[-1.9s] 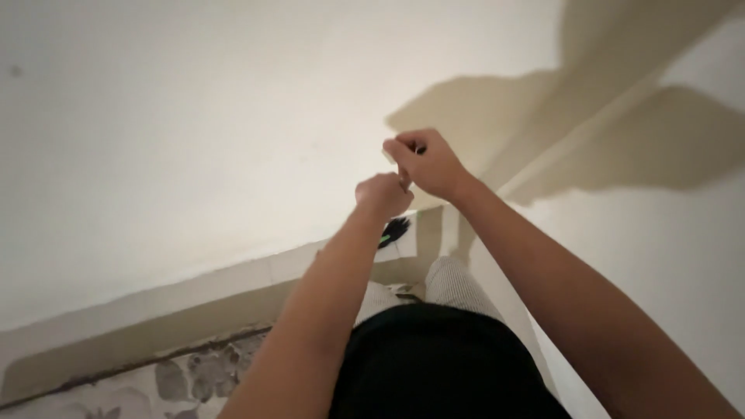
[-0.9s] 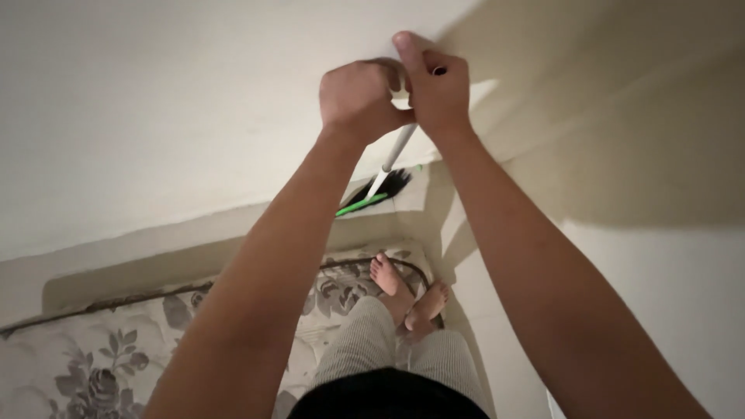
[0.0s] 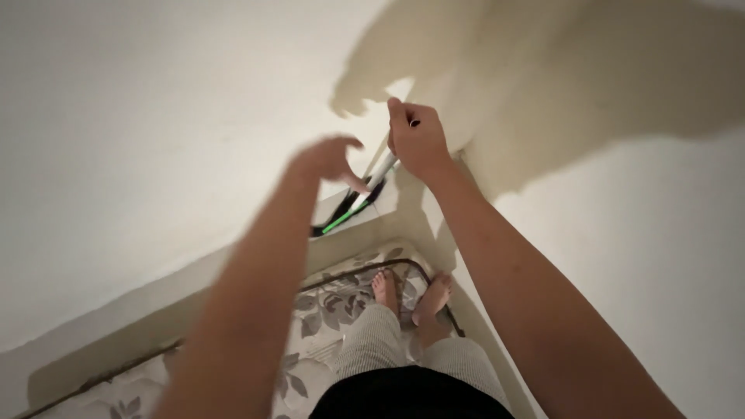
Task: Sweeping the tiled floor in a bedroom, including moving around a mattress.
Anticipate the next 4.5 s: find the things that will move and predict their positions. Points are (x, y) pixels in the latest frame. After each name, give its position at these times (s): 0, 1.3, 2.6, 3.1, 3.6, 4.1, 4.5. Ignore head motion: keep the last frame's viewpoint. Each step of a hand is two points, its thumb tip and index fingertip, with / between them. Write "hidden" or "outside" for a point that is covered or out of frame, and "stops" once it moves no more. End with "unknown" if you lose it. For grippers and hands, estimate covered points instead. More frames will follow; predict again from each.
broom with white handle and green-black head: (376, 178) (419, 215) (498, 230) (556, 243) (561, 234) (559, 245) (546, 272)
left hand: (363, 197)/(360, 145) (453, 207)/(439, 216) (527, 234)/(520, 232) (603, 238)/(585, 241) (603, 233)/(584, 234) (607, 244)/(586, 244) (588, 243)/(566, 239)
right hand: (390, 98)/(396, 140) (487, 161)/(479, 196) (595, 221)/(596, 251) (698, 209)/(695, 241) (700, 204)/(702, 237) (718, 217)/(715, 252) (663, 225)/(664, 257)

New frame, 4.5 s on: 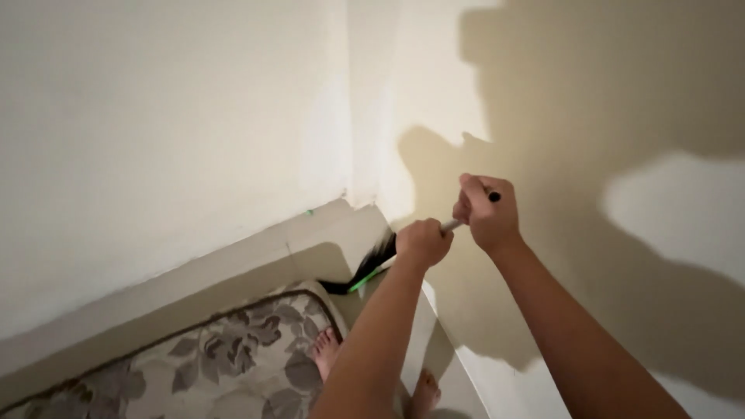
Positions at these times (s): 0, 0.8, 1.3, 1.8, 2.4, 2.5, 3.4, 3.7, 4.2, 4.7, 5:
broom with white handle and green-black head: (396, 258) (417, 246) (362, 219) (406, 270) (473, 309) (469, 307) (372, 232) (412, 267) (472, 352) (507, 396) (494, 380)
left hand: (450, 234)/(435, 236) (422, 231)/(404, 230) (389, 220)/(386, 221) (431, 245)/(424, 259) (472, 277)/(452, 277) (467, 268)/(444, 270) (403, 221)/(394, 231) (440, 242)/(433, 251) (476, 310)/(471, 325) (503, 339)/(485, 335) (492, 323)/(471, 312)
right hand: (465, 176)/(473, 209) (432, 200)/(441, 228) (399, 206)/(411, 223) (449, 229)/(447, 244) (513, 252)/(532, 278) (508, 237)/(530, 267) (417, 206)/(424, 233) (455, 211)/(464, 239) (511, 309)/(525, 338) (537, 336)/(552, 369) (545, 349)/(557, 364)

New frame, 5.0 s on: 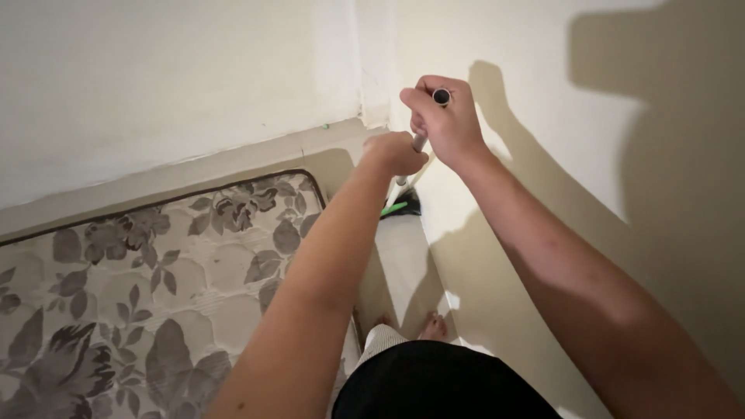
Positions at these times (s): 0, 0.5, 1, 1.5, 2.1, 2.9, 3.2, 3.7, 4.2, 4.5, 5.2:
broom with white handle and green-black head: (400, 183) (399, 193) (396, 176) (383, 184) (389, 185) (387, 178) (389, 182) (381, 166) (357, 186) (365, 190) (408, 249)
left hand: (423, 159)/(412, 157) (412, 175)/(412, 174) (413, 154)/(402, 152) (400, 154)/(408, 142) (418, 159)/(421, 160) (417, 145)/(419, 148) (417, 151)/(419, 153) (419, 122)/(416, 117) (404, 161)/(416, 166) (406, 197)/(415, 192) (434, 237)/(434, 236)
right hand: (407, 94)/(420, 114) (390, 127)/(399, 160) (408, 79)/(405, 114) (362, 115)/(378, 140) (376, 114)/(387, 140) (373, 99)/(389, 127) (376, 104)/(387, 132) (381, 51)/(390, 91) (364, 187)/(363, 192) (388, 177)/(392, 195) (439, 219)/(432, 230)

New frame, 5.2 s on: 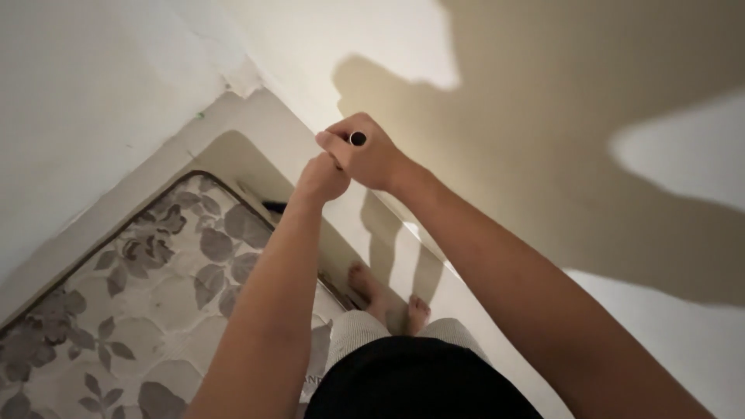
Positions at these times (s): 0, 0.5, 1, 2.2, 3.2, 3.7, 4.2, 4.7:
broom with white handle and green-black head: (320, 186) (411, 237) (374, 221) (407, 243) (304, 168) (331, 189) (448, 277) (483, 305)
left hand: (345, 164)/(346, 164) (422, 207)/(408, 203) (383, 180)/(368, 183) (418, 194)/(410, 181) (332, 162)/(332, 154) (370, 174)/(376, 162) (461, 242)/(458, 228) (486, 263)/(474, 246)
right hand: (320, 138)/(323, 153) (418, 174)/(443, 197) (355, 130)/(388, 170) (396, 163)/(420, 202) (316, 157)/(314, 155) (363, 171)/(358, 174) (475, 233)/(495, 257) (521, 259)/(539, 286)

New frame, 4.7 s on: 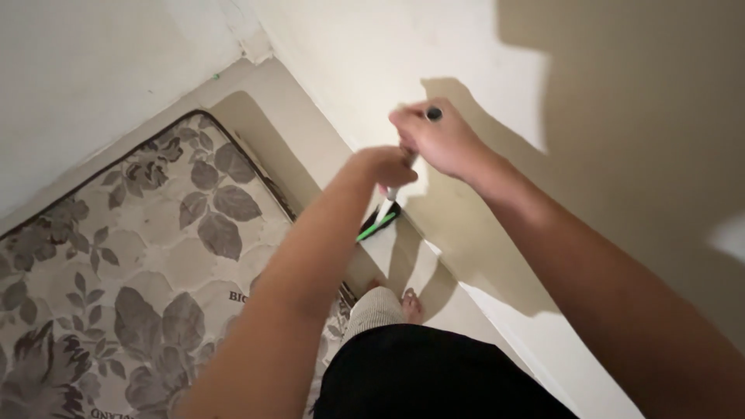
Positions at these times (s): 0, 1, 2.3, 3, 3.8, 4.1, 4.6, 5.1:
broom with white handle and green-black head: (390, 196) (335, 156) (453, 244) (461, 225) (434, 285) (490, 331) (511, 355) (461, 309)
left hand: (410, 175)/(408, 167) (371, 172)/(369, 181) (466, 231)/(456, 231) (455, 224)/(444, 227) (452, 250)/(449, 253) (507, 291)/(494, 291) (507, 304)/(493, 300) (464, 291)/(460, 288)
right hand: (393, 114)/(409, 142) (371, 126)/(373, 160) (503, 196)/(508, 231) (482, 188)/(487, 225) (456, 228)/(462, 259) (511, 268)/(525, 301) (521, 295)/(529, 322) (481, 329)/(470, 331)

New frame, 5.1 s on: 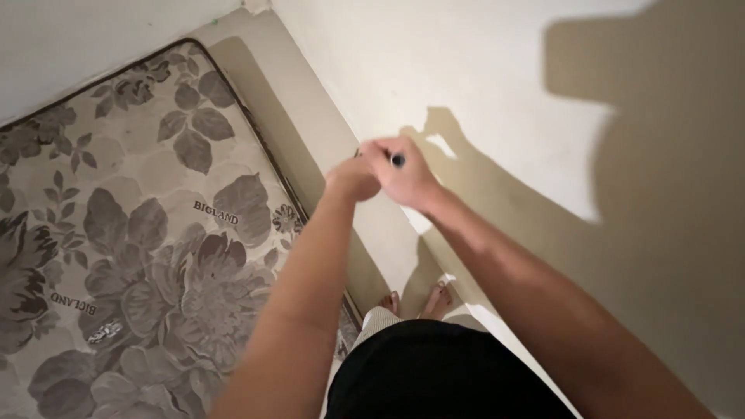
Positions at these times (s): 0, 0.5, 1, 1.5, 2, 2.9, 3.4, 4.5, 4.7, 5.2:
broom with white handle and green-black head: (370, 169) (377, 201) (401, 197) (401, 201) (434, 268) (522, 401) outside outside stops
left hand: (385, 174)/(386, 178) (417, 196)/(412, 201) (445, 198)/(421, 209) (443, 200)/(426, 210) (461, 246)/(447, 263) (518, 352)/(503, 359) outside outside stops
right hand: (364, 147)/(360, 158) (420, 156)/(417, 179) (459, 168)/(452, 188) (463, 176)/(473, 207) (480, 226)/(490, 261) (553, 366)/(583, 402) outside outside outside outside

